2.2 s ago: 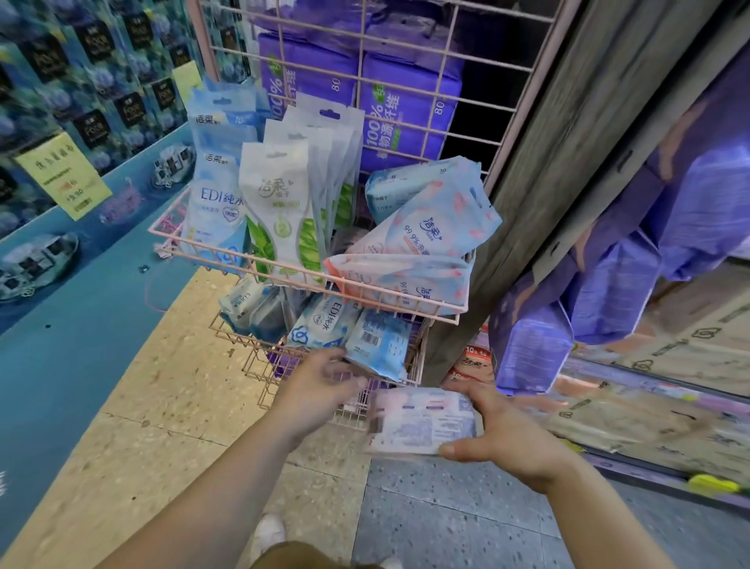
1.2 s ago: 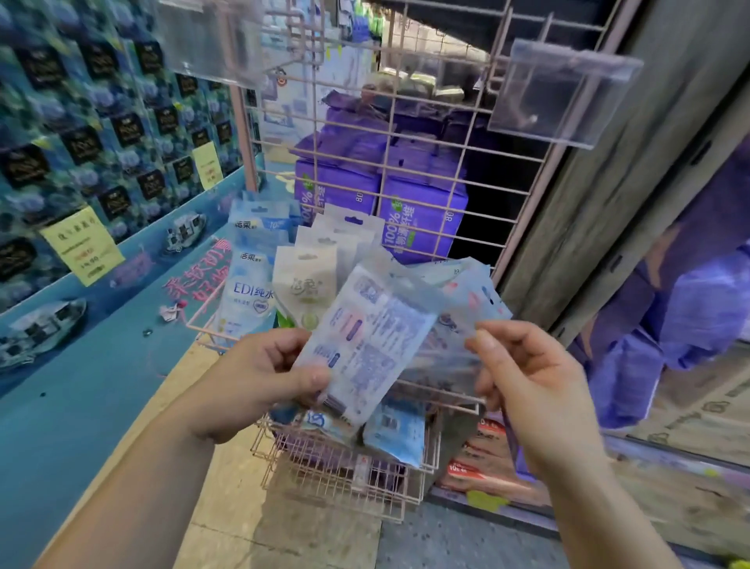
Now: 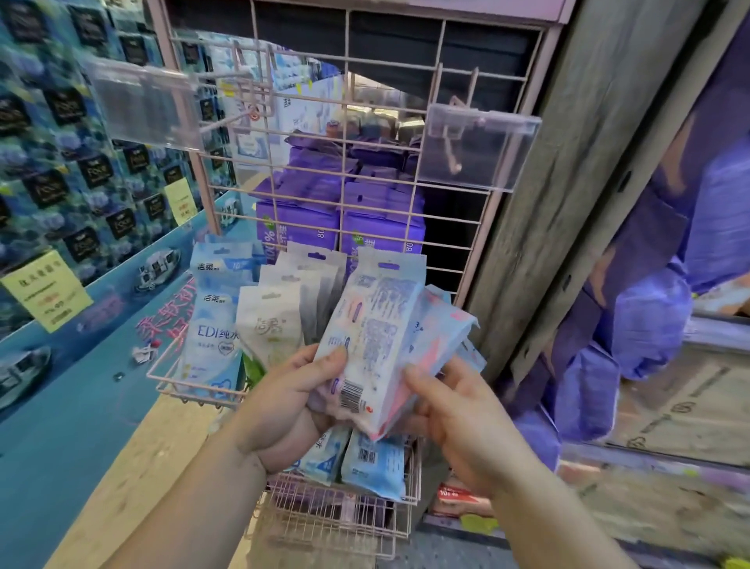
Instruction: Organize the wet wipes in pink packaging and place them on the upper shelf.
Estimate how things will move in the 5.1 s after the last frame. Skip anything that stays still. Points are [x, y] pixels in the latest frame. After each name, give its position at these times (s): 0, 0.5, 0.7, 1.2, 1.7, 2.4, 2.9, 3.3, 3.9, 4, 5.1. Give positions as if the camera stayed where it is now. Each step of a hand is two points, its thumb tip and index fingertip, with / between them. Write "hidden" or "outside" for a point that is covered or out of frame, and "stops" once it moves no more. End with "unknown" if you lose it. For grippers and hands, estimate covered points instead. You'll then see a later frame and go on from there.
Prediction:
pink wet wipes pack: [369, 334] [424, 336] [415, 345] [314, 364] [309, 367] hidden hidden hidden hidden hidden hidden
pink wet wipes pack: [431, 346] [456, 342] [452, 345] [355, 365] hidden hidden hidden hidden hidden hidden hidden
pink wet wipes pack: hidden hidden hidden [418, 373] [471, 312] [272, 367] [266, 373] [288, 380] [333, 404] [336, 425] [323, 342]
pair of pink wet wipes packs: hidden hidden hidden hidden [388, 384] [366, 379] [361, 371] [411, 320] [425, 440] [421, 445] [365, 370]
left hand: [352, 357]/[362, 352] [436, 407]/[433, 360] [415, 379]/[425, 349] [334, 368]/[331, 361] [313, 350]/[328, 345] [282, 400]/[300, 367] [262, 401]/[286, 359] [289, 385]/[301, 365] [329, 400]/[348, 383] [347, 408]/[360, 400] [355, 358]/[353, 336]
right hand: [402, 365]/[394, 351] [425, 377]/[397, 349] [413, 379]/[393, 355] [463, 351]/[487, 344] [528, 290]/[522, 281] [391, 388]/[391, 368] [395, 375]/[394, 380] [445, 323]/[422, 330] [478, 398]/[431, 325] [411, 388]/[399, 336] [363, 362]/[355, 335]

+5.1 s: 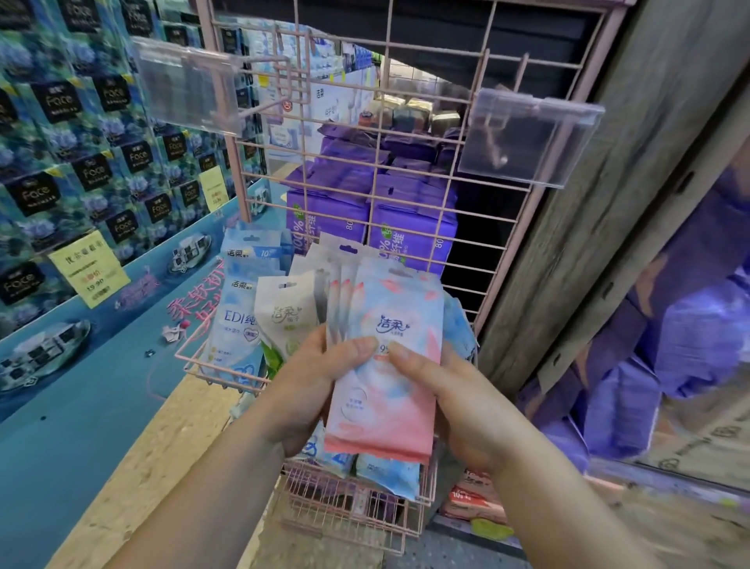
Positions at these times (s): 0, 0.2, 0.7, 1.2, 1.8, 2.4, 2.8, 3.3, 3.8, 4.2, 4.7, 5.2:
pink wet wipes pack: [347, 334] [365, 305] [422, 322] [407, 323] [386, 315] hidden hidden hidden hidden hidden hidden hidden
pair of pink wet wipes packs: [389, 366] [409, 342] [430, 368] [415, 370] [400, 369] [440, 357] [435, 357] [443, 336] [435, 345] stops
small blue wet wipes pack: [459, 328] [458, 325] [454, 319] [452, 315] [443, 321] [593, 357] [584, 414] [504, 414] [466, 385] [375, 360] [373, 355] [381, 331]
row of white and green wipes packs: [296, 305] [296, 305] [296, 305] [296, 305] [296, 305] [296, 305] [296, 305] [296, 305] [296, 305] [296, 305] [320, 318] [329, 311]
left hand: [379, 353]/[377, 331] [393, 352]/[390, 305] [418, 406]/[410, 314] [413, 401]/[393, 327] [387, 394]/[382, 326] [442, 354]/[425, 296] [444, 372]/[425, 328] [440, 386]/[420, 327] [341, 327]/[348, 301] [268, 330]/[269, 325] [318, 359]/[302, 300] [330, 343]/[321, 314]
right hand: [387, 358]/[379, 329] [407, 353]/[412, 300] [418, 378]/[449, 297] [434, 356]/[449, 292] [430, 356]/[430, 293] [600, 381]/[605, 327] [619, 461]/[592, 380] [537, 451]/[515, 385] [480, 411]/[476, 355] [353, 370]/[407, 348] [348, 365]/[396, 338] [364, 355]/[393, 305]

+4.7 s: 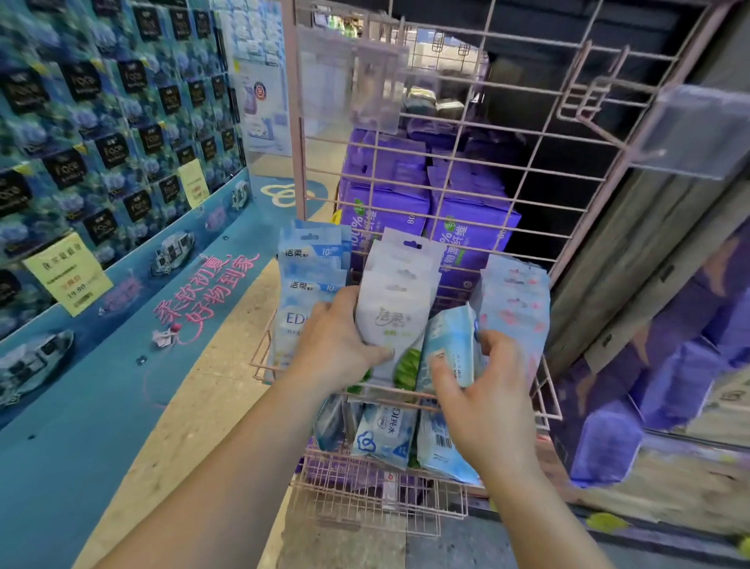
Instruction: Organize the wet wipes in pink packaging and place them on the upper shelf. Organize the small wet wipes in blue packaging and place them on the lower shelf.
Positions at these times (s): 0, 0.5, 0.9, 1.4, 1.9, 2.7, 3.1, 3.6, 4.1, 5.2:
pair of pink wet wipes packs: [513, 328] [513, 328] [513, 328] [513, 328] [504, 325] [515, 345] [511, 355] stops
small blue wet wipes pack: [449, 348] [458, 324] [448, 338] [450, 352] [445, 336] stops
tall blue EDI wipes pack: [329, 422] [329, 422] [329, 422] [329, 422] [329, 422] [329, 422] [329, 422] [324, 424] [312, 441] [356, 503]
left hand: [399, 356]/[369, 297] [404, 339]/[386, 310] [394, 342]/[366, 286] [392, 350]/[358, 296] [369, 339]/[356, 293] [376, 344]/[355, 297] [321, 445]/[306, 419] [331, 440]/[311, 417] [312, 422]/[307, 427] [315, 403]/[308, 407]
right hand: [435, 360]/[475, 330] [451, 349]/[475, 298] [436, 369]/[462, 351] [452, 403]/[471, 414] [465, 340]/[546, 284] [481, 369]/[492, 349] [398, 452]/[393, 439] [346, 460]/[343, 454] [358, 455]/[382, 398] [353, 501]/[373, 486]

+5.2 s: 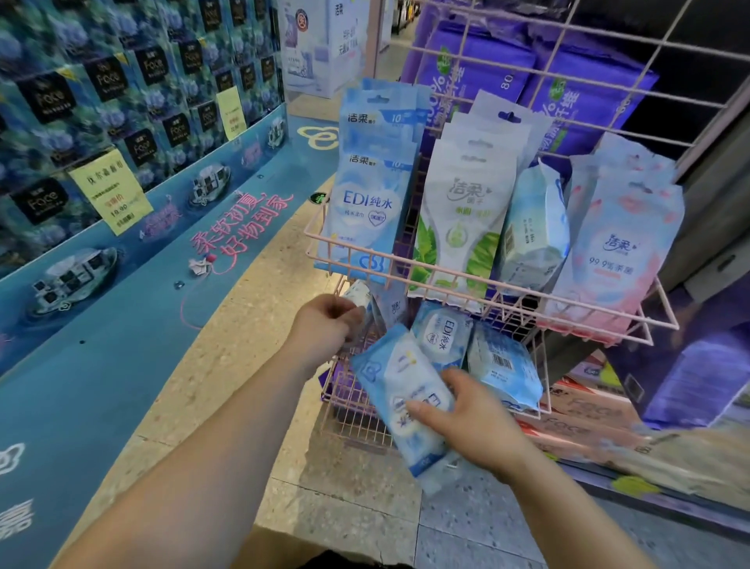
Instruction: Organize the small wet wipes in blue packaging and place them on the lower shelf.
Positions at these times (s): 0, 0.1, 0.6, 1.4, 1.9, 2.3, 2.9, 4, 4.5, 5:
tall blue EDI wipes pack: [410, 401] [433, 397] [460, 389] [548, 368] [426, 158] [384, 193] [380, 147] [371, 208] stops
pink wet wipes pack: [389, 305] [386, 308] [374, 321] [411, 373] [348, 244] [328, 215] [350, 236] [625, 266] [641, 243] [635, 261]
left hand: [362, 308]/[354, 312] [373, 298]/[360, 299] [358, 309]/[362, 301] [446, 306]/[435, 316] [363, 150]/[358, 175] [299, 144]/[312, 150] [345, 166]/[357, 173] [555, 264]/[564, 272] [645, 297]/[587, 271] [607, 298]/[588, 263]
right hand: [403, 403]/[424, 393] [426, 396]/[443, 386] [464, 390]/[466, 378] [476, 310]/[469, 305] [505, 103]/[432, 145] [397, 223]/[391, 208] [393, 216]/[399, 165] [633, 288]/[647, 272] [617, 274]/[635, 251] [657, 303]/[685, 290]

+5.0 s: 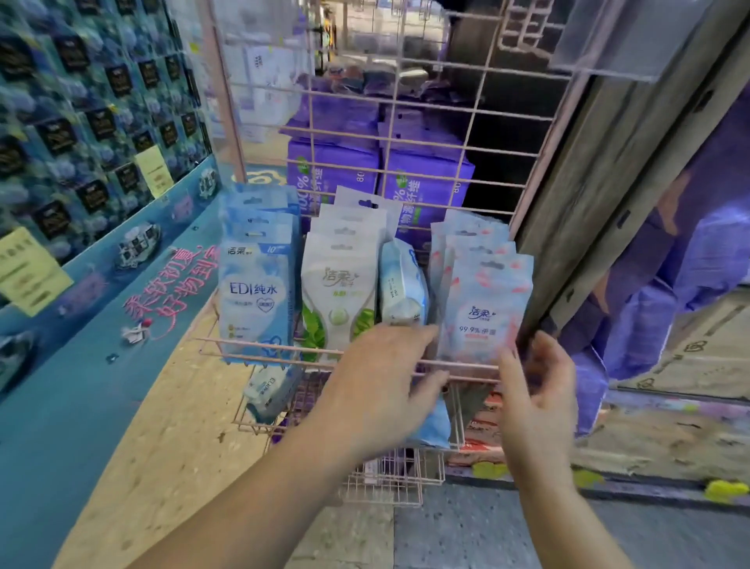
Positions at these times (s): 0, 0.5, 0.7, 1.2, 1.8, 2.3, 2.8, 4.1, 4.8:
small blue EDI wipes pack: [345, 406] [345, 406] [349, 397] [328, 393] [312, 431] [332, 447] [325, 446] [282, 403] [286, 404]
small blue EDI wipes pack: [271, 391] [271, 391] [271, 391] [271, 391] [271, 391] [272, 383] [292, 372] stops
small blue EDI wipes pack: [434, 425] [434, 425] [434, 425] [434, 425] [434, 425] [434, 425] [434, 425] [434, 425] [393, 405]
left hand: [448, 365]/[438, 330] [296, 409]/[294, 402] [356, 403]/[329, 417] [323, 369]/[316, 373] [299, 435]/[306, 440] [277, 401]/[262, 392] [279, 370]/[281, 350] [260, 412]/[267, 395] [365, 422]/[353, 395]
right hand: [501, 353]/[527, 334] [362, 415]/[355, 419] [359, 431]/[352, 438] [414, 437]/[418, 426] [313, 420]/[325, 419] [331, 461]/[348, 438] [327, 463]/[351, 435] [308, 421]/[307, 409] [423, 403]/[406, 419]

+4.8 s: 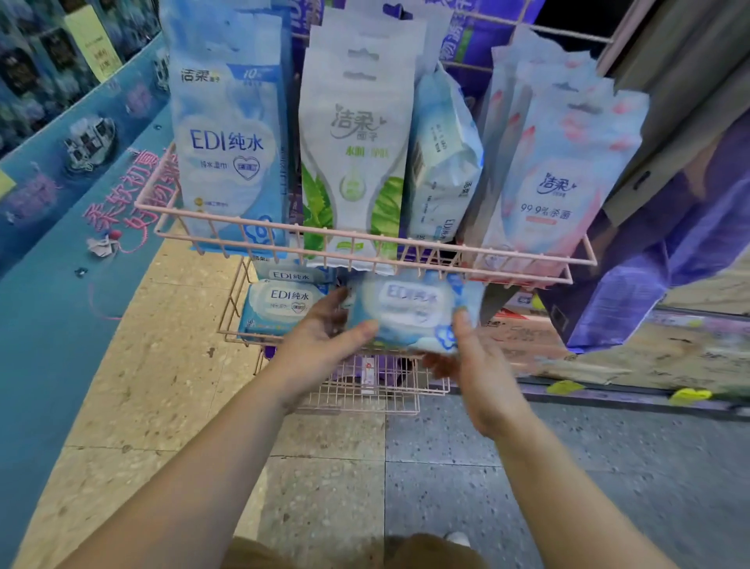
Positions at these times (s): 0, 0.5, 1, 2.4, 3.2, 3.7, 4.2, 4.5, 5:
small blue EDI wipes pack: [412, 311] [279, 303] [286, 296] [267, 295] stops
tall blue EDI wipes pack: [375, 285] [375, 285] [384, 288] [332, 323] [336, 355] [290, 290] [91, 12] [229, 143] [211, 102]
white and green wipes pack: [387, 330] [387, 330] [387, 330] [403, 328] [415, 351] [426, 241] [336, 177] [336, 164] [346, 164]
left hand: [382, 328]/[363, 300] [266, 294]/[224, 286] [270, 303]/[242, 294] [326, 335]/[320, 313] [339, 367]/[327, 345] [282, 319]/[302, 270] [110, 61]/[80, 15] [205, 184]/[196, 155] [336, 184]/[278, 140]
right hand: [452, 307]/[427, 327] [426, 306]/[419, 309] [382, 293]/[415, 293] [417, 342]/[426, 318] [431, 323]/[431, 326] [403, 271]/[414, 223] [350, 186]/[358, 144] [356, 173]/[392, 103] [468, 142]/[493, 99]

